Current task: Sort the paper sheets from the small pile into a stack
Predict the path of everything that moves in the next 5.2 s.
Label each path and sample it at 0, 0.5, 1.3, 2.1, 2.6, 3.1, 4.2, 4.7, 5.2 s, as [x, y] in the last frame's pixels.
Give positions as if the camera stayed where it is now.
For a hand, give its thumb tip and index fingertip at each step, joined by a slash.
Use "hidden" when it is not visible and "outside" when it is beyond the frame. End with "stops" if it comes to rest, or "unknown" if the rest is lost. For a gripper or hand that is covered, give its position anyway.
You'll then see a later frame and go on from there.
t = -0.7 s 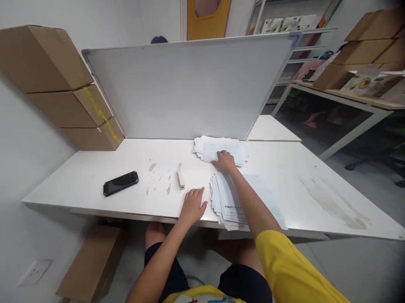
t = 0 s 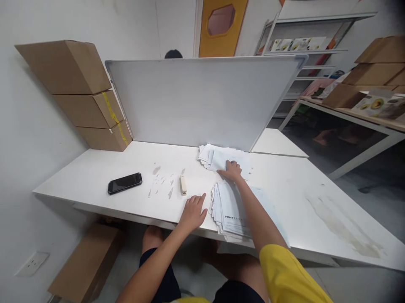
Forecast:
pale blue sheet with red stamp: [230, 162] [232, 163] [212, 207] [197, 216] [188, 205] [190, 202] [187, 210] [185, 206] [181, 203]
left hand: [206, 210]/[206, 195] [206, 210]/[207, 196] [187, 211]/[197, 206] [171, 216]/[170, 214] [163, 206]/[163, 196] [166, 200]/[164, 199] [166, 199]/[169, 191] [164, 194]/[169, 188] [167, 192]/[170, 185]
right hand: [218, 170]/[227, 162] [223, 166]/[228, 159] [199, 227]/[198, 206] [212, 217]/[231, 198] [211, 209]/[216, 196] [205, 203]/[215, 189] [208, 206]/[206, 190] [207, 202]/[204, 187] [184, 193]/[179, 186]

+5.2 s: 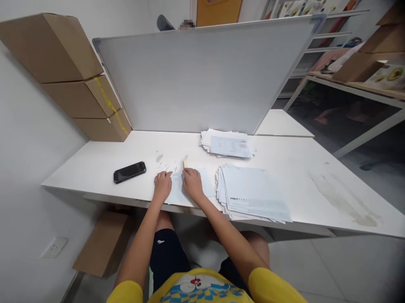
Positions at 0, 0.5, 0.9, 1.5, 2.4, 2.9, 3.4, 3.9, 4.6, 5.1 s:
pale blue sheet with red stamp: [185, 189] [184, 187] [191, 196] [251, 187] stops
pale blue printed invoice with red stamp: [230, 146] [230, 146] [230, 146] [230, 146] [235, 149] [232, 147] [199, 188] [197, 207] [193, 205] [188, 187]
left hand: [170, 179]/[172, 173] [168, 179]/[170, 171] [165, 174]/[169, 174] [172, 177]/[168, 169] [174, 181]/[172, 173] [175, 180]/[173, 171] [175, 178]/[173, 170] [176, 177]/[173, 169] [176, 217]/[174, 206] [172, 187]/[168, 180]
right hand: [186, 180]/[182, 173] [184, 185]/[180, 176] [193, 208]/[183, 198] [242, 203]/[240, 190] [215, 155]/[221, 148] [225, 152]/[223, 151] [205, 212]/[187, 200] [186, 232]/[171, 226] [188, 244]/[175, 239] [214, 200]/[213, 191]

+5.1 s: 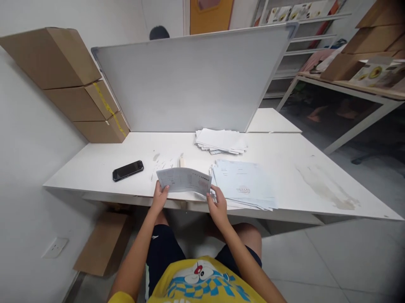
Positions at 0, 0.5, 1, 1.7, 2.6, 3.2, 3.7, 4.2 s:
pale blue printed invoice with red stamp: [184, 181] [183, 193] [181, 180] [181, 182] [232, 187] [241, 181] stops
white paper sheet: [221, 140] [221, 140] [221, 140] [221, 140] [221, 140] [221, 140] [218, 142] [218, 158]
left hand: [168, 183]/[165, 177] [161, 195]/[160, 186] [166, 182]/[165, 176] [168, 184]/[168, 177] [200, 197]/[201, 194] [224, 191]/[218, 175] [224, 188]/[219, 175] [193, 169]/[177, 159]
right hand: [208, 192]/[207, 184] [206, 193]/[206, 181] [189, 181]/[185, 172] [190, 179]/[183, 173] [232, 210]/[223, 199] [226, 159]/[221, 150] [236, 147]/[232, 146] [242, 161]/[239, 158]

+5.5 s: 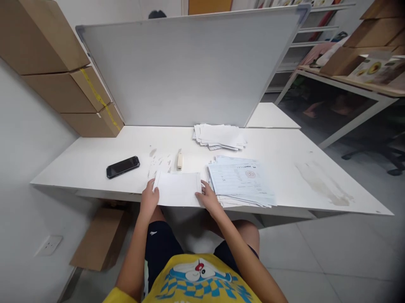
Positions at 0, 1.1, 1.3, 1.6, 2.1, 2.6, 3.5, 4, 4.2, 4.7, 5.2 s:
white paper sheet: [178, 189] [172, 180] [172, 180] [171, 179] [202, 176] [230, 174] [231, 179] [229, 179] [228, 179] [230, 182] [230, 182]
left hand: [156, 187]/[155, 179] [161, 177]/[157, 170] [161, 177]/[158, 169] [157, 182]/[153, 172] unknown
right hand: [197, 193]/[199, 180] [185, 172]/[180, 165] [184, 171]/[180, 170] [183, 170]/[179, 168] [211, 216]/[206, 203] [264, 179]/[270, 173] unknown

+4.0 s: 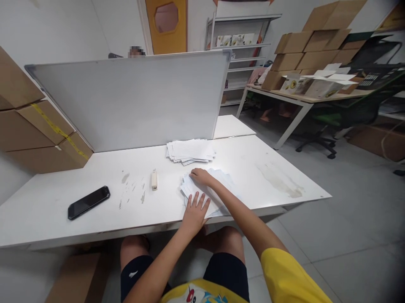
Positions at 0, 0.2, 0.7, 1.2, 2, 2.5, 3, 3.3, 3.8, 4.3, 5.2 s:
white sheet with faint print: [191, 150] [191, 150] [191, 150] [191, 152] [180, 169] [191, 181] [199, 189] [210, 193] [212, 199] stops
left hand: [208, 216]/[210, 199] [209, 217]/[210, 198] [211, 219]/[212, 204] [209, 212]/[208, 197] [168, 184]/[167, 175] [170, 166]/[172, 167] [181, 188]/[185, 186] [185, 189]/[184, 182] [203, 203]/[206, 194] [185, 187]/[187, 182] [177, 158]/[173, 157]
right hand: [190, 173]/[191, 177] [190, 180]/[188, 176] [193, 159]/[195, 154] [197, 159]/[197, 162] [199, 183]/[194, 184] [206, 200]/[198, 200] [227, 184]/[228, 174] [231, 187]/[232, 181] [192, 170]/[189, 163] [206, 181]/[203, 181] [204, 157]/[209, 154]

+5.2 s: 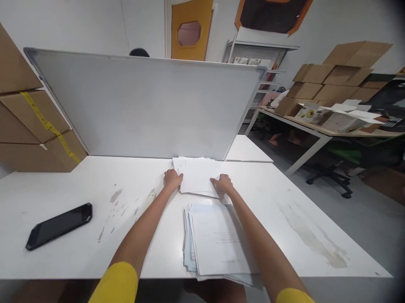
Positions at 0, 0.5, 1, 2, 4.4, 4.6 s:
bundle of white paper sheets: [199, 176] [206, 174] [219, 178] [217, 244] [219, 242] [228, 211]
left hand: [181, 174]/[177, 171] [193, 175]/[191, 164] [198, 181]/[195, 168] [178, 223]/[173, 213] unknown
right hand: [211, 177]/[217, 174] [219, 178]/[223, 174] [236, 182]/[235, 176] [239, 228]/[234, 215] [244, 222]/[242, 210] [254, 215]/[257, 200]

